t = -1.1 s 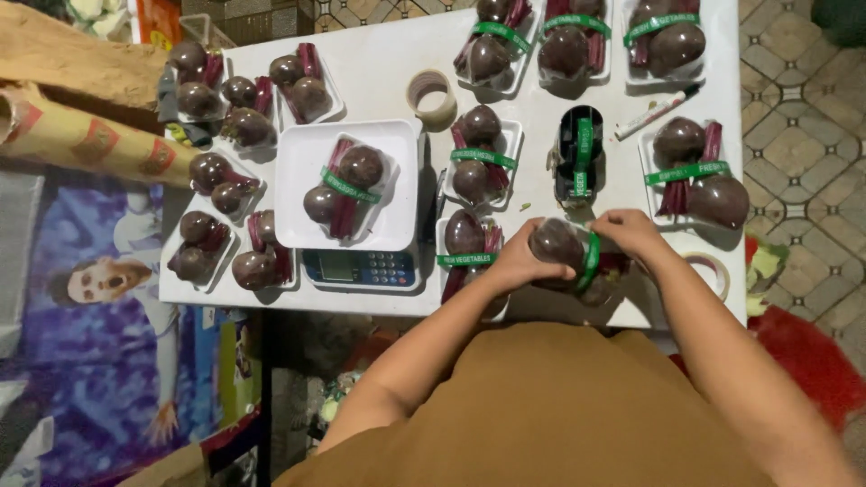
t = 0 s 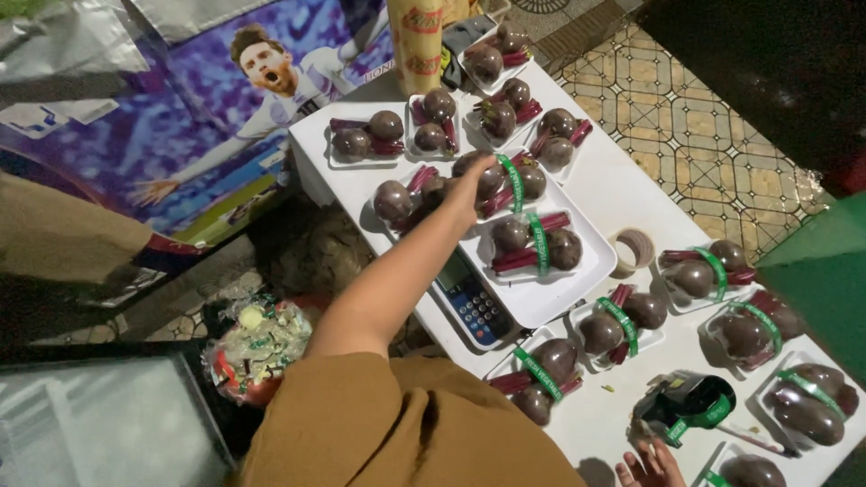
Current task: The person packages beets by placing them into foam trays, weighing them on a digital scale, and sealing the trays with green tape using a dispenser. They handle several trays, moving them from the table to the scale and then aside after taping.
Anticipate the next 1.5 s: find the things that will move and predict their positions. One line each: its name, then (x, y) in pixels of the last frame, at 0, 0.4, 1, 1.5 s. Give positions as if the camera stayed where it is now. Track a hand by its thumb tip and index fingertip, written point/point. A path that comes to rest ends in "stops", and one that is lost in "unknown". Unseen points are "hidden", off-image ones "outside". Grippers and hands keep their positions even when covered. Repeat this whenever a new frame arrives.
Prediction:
left hand: (500, 156)/(467, 177) (498, 172)/(445, 178) (395, 181)/(377, 204) (402, 180)/(385, 200)
right hand: (661, 446)/(652, 437) (642, 441)/(632, 423) (634, 403)/(632, 400) (615, 413)/(617, 414)

